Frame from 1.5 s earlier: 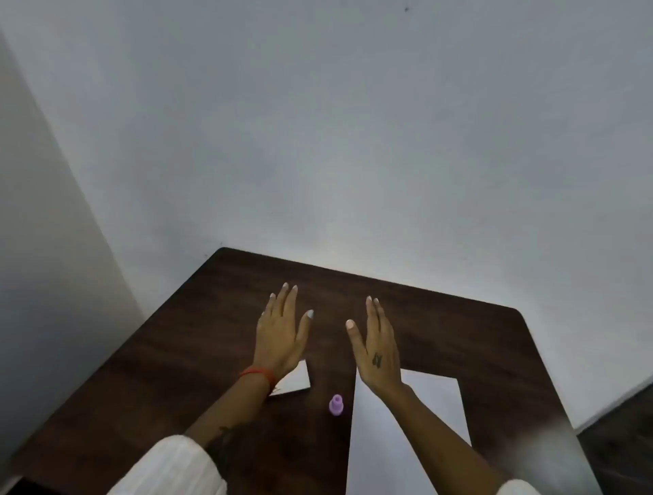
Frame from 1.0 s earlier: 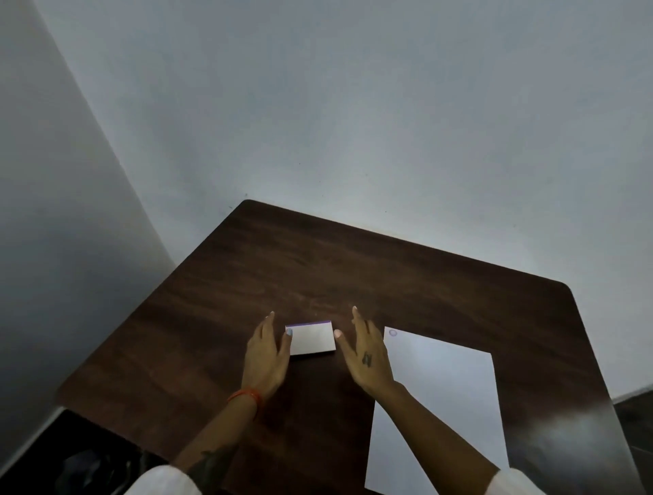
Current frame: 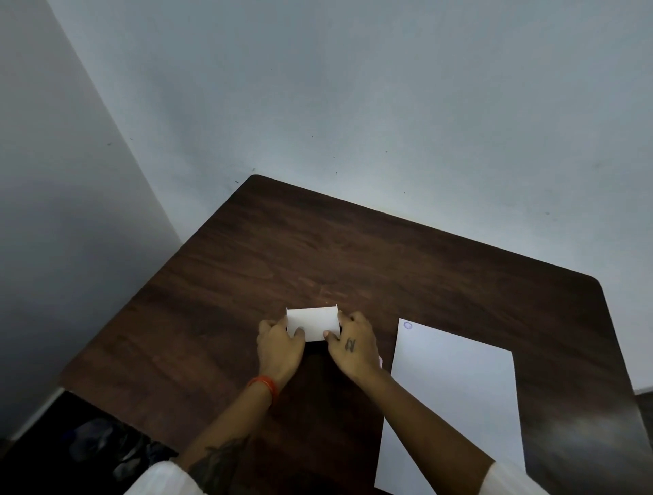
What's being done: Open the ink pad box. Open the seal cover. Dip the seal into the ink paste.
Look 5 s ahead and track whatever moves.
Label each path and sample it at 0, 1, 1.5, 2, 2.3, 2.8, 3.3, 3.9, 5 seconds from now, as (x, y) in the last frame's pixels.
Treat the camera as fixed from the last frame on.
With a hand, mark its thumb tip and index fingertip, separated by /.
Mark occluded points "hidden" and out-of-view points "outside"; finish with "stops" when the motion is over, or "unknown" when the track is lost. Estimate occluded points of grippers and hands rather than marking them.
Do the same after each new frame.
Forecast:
white ink pad lid: (313, 325) (261, 370) stops
small purple seal stamp: (376, 365) (376, 365) (376, 363) (379, 363) (379, 369) (382, 371) (401, 368) (404, 358) (309, 332)
round purple seal cap: (374, 371) (374, 371) (372, 368) (371, 366) (369, 372) (371, 374) (368, 383) stops
left hand: (298, 328)/(287, 317) (294, 362)/(281, 327) (375, 376)/(376, 345) (376, 372)/(379, 359) (373, 381)/(375, 365) (373, 379)/(376, 364) (369, 394)/(373, 374) (372, 393)/(370, 367) (306, 342)/(297, 307)
right hand: (328, 327)/(341, 305) (307, 353)/(313, 324) (370, 353)/(377, 348) (376, 359)/(378, 356) (375, 364)/(376, 358) (373, 363)/(376, 364) (404, 375)/(399, 366) (414, 375)/(403, 355) (312, 341)/(310, 322)

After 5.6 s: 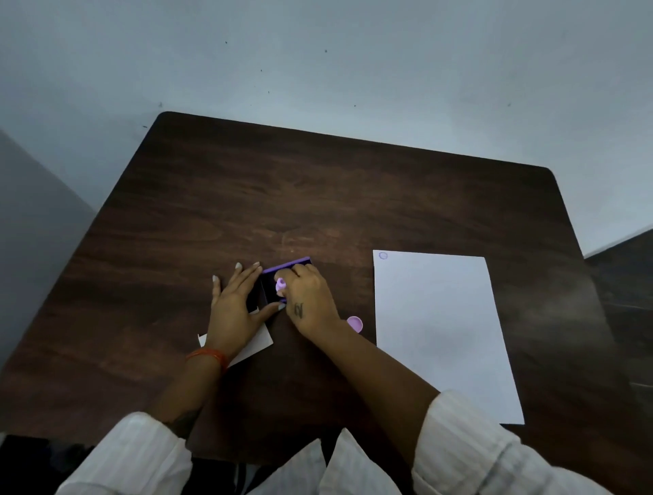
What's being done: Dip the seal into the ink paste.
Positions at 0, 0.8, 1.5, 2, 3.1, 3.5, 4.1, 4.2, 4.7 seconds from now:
small purple seal stamp: (281, 286) (292, 274) (299, 274) (284, 274) (281, 272) (275, 278) (329, 257) (375, 260) (457, 273)
left hand: (276, 300)/(258, 263) (279, 303)/(260, 264) (279, 302)/(260, 263) (279, 301)/(260, 262) (279, 300)/(260, 262) (278, 301)/(260, 262) (283, 299)/(262, 256) (290, 300)/(260, 252) (383, 280)/(374, 240)
right hand: (286, 292)/(280, 281) (301, 280)/(298, 279) (309, 277)/(300, 265) (293, 278)/(287, 262) (286, 271)/(288, 281) (283, 286)/(278, 273) (327, 259)/(325, 250) (377, 263)/(369, 255) (459, 274)/(448, 272)

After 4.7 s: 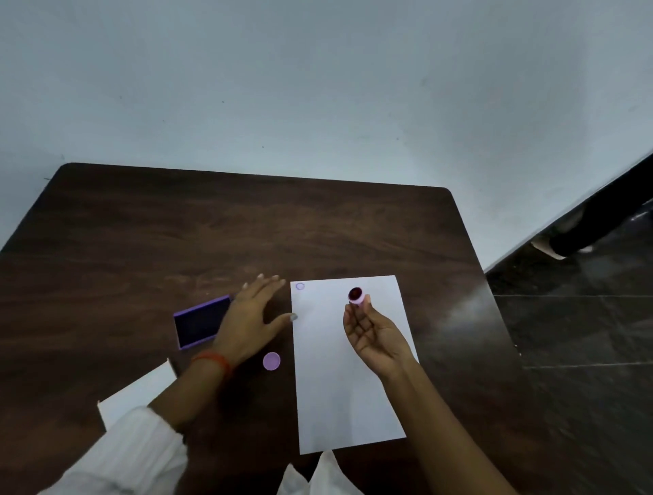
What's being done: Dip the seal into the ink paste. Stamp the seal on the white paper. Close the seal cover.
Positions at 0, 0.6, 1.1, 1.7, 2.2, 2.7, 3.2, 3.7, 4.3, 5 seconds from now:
small purple seal stamp: (357, 297) (331, 274) (316, 278) (312, 280) (311, 282) (311, 283) (312, 282) (345, 291) (324, 343) (295, 357)
left hand: (293, 312)/(283, 274) (299, 310)/(293, 275) (299, 311)/(293, 275) (299, 311)/(294, 275) (299, 311)/(293, 275) (299, 311)/(294, 275) (299, 311)/(293, 276) (289, 312)/(282, 276) (279, 368)/(273, 348) (282, 371)/(281, 347)
right hand: (359, 298)/(349, 297) (327, 270)/(332, 270) (311, 274)/(317, 271) (308, 282)/(316, 269) (306, 302)/(313, 287) (307, 309)/(312, 292) (307, 284)/(312, 278) (344, 289)/(338, 288) (326, 342)/(317, 344) (288, 351)/(291, 344)

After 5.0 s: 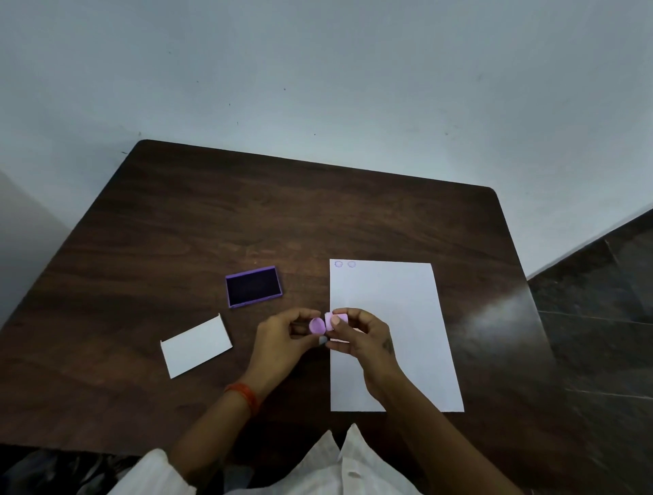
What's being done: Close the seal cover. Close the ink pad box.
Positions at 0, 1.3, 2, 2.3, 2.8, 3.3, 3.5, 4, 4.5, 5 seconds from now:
white ink pad lid: (196, 346) (196, 346) (196, 346) (196, 346) (196, 346) (201, 345) (212, 332) (251, 285) (255, 288) (254, 289)
small purple seal stamp: (336, 322) (326, 321) (308, 298) (305, 302) (305, 304) (305, 304) (305, 304) hidden hidden hidden
round purple seal cap: (317, 327) (313, 324) (305, 304) (304, 307) (304, 309) (304, 309) (304, 309) hidden hidden hidden
left hand: (322, 333)/(323, 312) (316, 333)/(315, 313) (291, 324)/(281, 296) (280, 323)/(271, 298) (166, 341)/(152, 317) (173, 357)/(159, 341) (181, 343)/(165, 329) (223, 292)/(214, 274) (230, 295)/(222, 278) (229, 297)/(219, 279)
right hand: (329, 315)/(331, 310) (318, 319)/(320, 313) (305, 289)/(304, 304) (292, 304)/(306, 286) (225, 328)/(231, 303) (220, 344)/(220, 317) (231, 333)/(234, 307) (272, 281)/(277, 266) (274, 283)/(280, 271) (274, 284)/(281, 272)

